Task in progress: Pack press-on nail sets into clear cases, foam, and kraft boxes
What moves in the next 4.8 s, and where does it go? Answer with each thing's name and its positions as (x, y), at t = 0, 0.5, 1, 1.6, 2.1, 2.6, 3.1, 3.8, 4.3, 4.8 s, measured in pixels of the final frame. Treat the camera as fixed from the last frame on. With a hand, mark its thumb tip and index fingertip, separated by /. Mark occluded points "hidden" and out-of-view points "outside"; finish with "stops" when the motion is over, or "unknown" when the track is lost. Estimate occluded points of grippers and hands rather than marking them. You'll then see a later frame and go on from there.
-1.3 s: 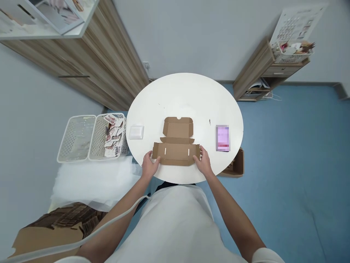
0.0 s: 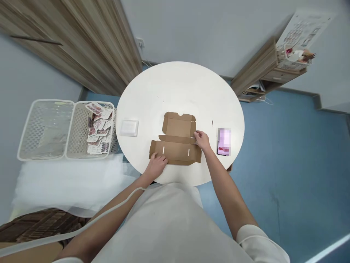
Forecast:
kraft cardboard mailer box: (177, 145) (176, 143) (173, 153) (168, 154) (167, 157) (166, 158) (166, 158) (163, 158) (169, 156) (175, 157)
left hand: (162, 163)/(168, 164) (169, 161)/(172, 139) (165, 170)/(171, 148) (149, 163)/(147, 154) (153, 167)/(150, 158) (152, 165)/(152, 161) (151, 166)/(151, 161) (154, 176)/(154, 151) (159, 175)/(157, 151) (167, 178)/(165, 153)
right hand: (195, 133)/(195, 132) (194, 137)/(190, 138) (178, 172)/(180, 149) (174, 172)/(178, 150) (171, 174)/(174, 151) (170, 180)/(174, 152) (170, 181)/(173, 154) (169, 178)/(173, 152) (189, 167)/(193, 158) (187, 167)/(190, 160)

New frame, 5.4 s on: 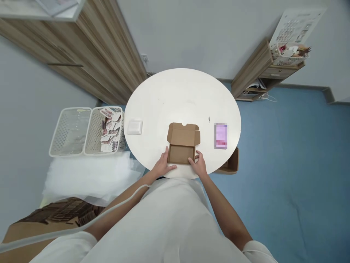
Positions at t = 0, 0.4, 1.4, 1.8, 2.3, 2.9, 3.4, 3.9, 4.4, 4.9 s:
kraft cardboard mailer box: (182, 147) (181, 143) (185, 135) (185, 135) (185, 135) (185, 135) (186, 134) (178, 137) stops
white foam-wrapped nail case: (135, 127) (135, 127) (135, 127) (135, 127) (139, 132) (175, 138) (182, 143) (178, 146) stops
left hand: (175, 165)/(167, 147) (170, 163)/(167, 154) (158, 156)/(155, 149) (134, 138)/(129, 131) (135, 136)/(135, 134) (167, 142)/(168, 137) (173, 152)/(179, 145) (173, 158)/(174, 149) (161, 128)/(164, 130) (158, 131)/(166, 131)
right hand: (190, 158)/(196, 151) (189, 159)/(193, 151) (184, 160)/(190, 153) (146, 141)/(149, 136) (142, 137)/(145, 135) (178, 146)/(179, 142) (186, 152)/(185, 147) (181, 154)/(180, 150) (198, 129)/(194, 131) (199, 131)/(192, 129)

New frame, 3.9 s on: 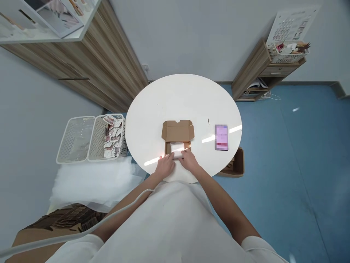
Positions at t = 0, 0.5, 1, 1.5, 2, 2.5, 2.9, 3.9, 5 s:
kraft cardboard mailer box: (178, 140) (178, 141) (177, 141) (179, 151) (179, 153) (177, 153) (174, 158) stops
left hand: (173, 162)/(174, 153) (160, 133)/(164, 134) (157, 136)/(166, 136) (164, 147)/(168, 151) (168, 157)/(165, 154) (165, 168)/(166, 155) (160, 159)/(161, 152) (155, 157)/(160, 153) (158, 168)/(160, 159)
right hand: (181, 158)/(180, 154) (197, 131)/(194, 134) (197, 134)/(190, 132) (192, 147)/(190, 146) (190, 157)/(192, 151) (182, 169)/(189, 154) (184, 162)/(186, 155) (183, 161)/(182, 158) (182, 173)/(185, 162)

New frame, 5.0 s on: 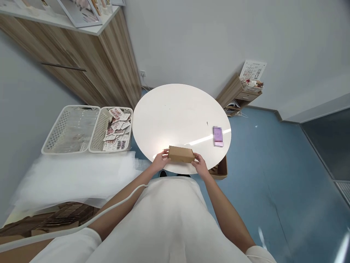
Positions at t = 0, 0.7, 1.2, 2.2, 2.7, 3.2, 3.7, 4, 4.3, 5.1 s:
kraft cardboard mailer box: (181, 154) (188, 159) (192, 160) (239, 158) (239, 158) hidden hidden hidden hidden hidden
left hand: (170, 159)/(170, 151) (181, 162)/(175, 152) (189, 160)/(184, 153) (242, 166)/(239, 156) (237, 156)/(232, 146) (187, 165)/(182, 159) (146, 172)/(143, 166) (127, 178)/(124, 172) (113, 178)/(112, 171) (109, 139)/(110, 135)
right hand: (192, 162)/(193, 154) (200, 165)/(205, 158) (205, 162)/(206, 155) (250, 174)/(255, 172) (248, 161)/(249, 156) (203, 158)/(200, 155) (162, 164)/(159, 162) (147, 156)/(146, 154) (133, 156)/(134, 154) (111, 136)/(111, 134)

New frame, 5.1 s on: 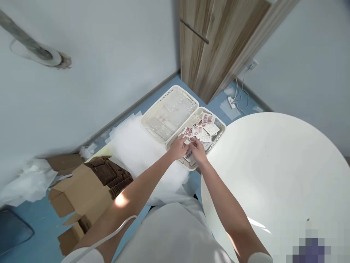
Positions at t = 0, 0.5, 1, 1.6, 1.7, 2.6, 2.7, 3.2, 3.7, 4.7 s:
card of pink press-on nails: (187, 140) (187, 138) (187, 142) (189, 178) (190, 195) outside outside outside (248, 231) (216, 184)
left hand: (187, 145)/(188, 138) (185, 141)/(187, 133) (185, 145)/(185, 138) (180, 188)/(180, 181) (182, 204)/(184, 199) outside/(262, 257) outside/(266, 251) outside/(268, 253) (237, 235)/(247, 218) (208, 196)/(211, 178)
right hand: (189, 144)/(190, 138) (188, 141)/(190, 135) (191, 144)/(190, 141) (192, 199)/(193, 189) (193, 219)/(194, 206) outside outside outside/(277, 262) (247, 246)/(253, 230) (209, 197)/(223, 185)

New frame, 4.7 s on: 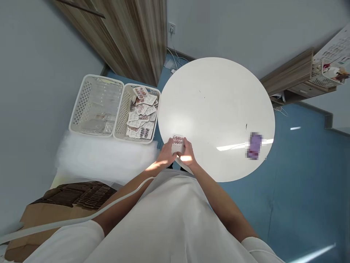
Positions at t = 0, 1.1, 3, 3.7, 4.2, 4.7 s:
card of pink press-on nails: (178, 141) (172, 129) stops
left hand: (176, 154)/(173, 139) (170, 144)/(168, 130) (136, 204)/(133, 189) (94, 168)/(96, 158) (86, 131)/(86, 124) (91, 130)/(89, 123)
right hand: (177, 154)/(184, 139) (173, 145)/(179, 132) (167, 179)/(162, 167) (124, 155)/(118, 146) (93, 127)/(99, 122) (89, 128)/(97, 125)

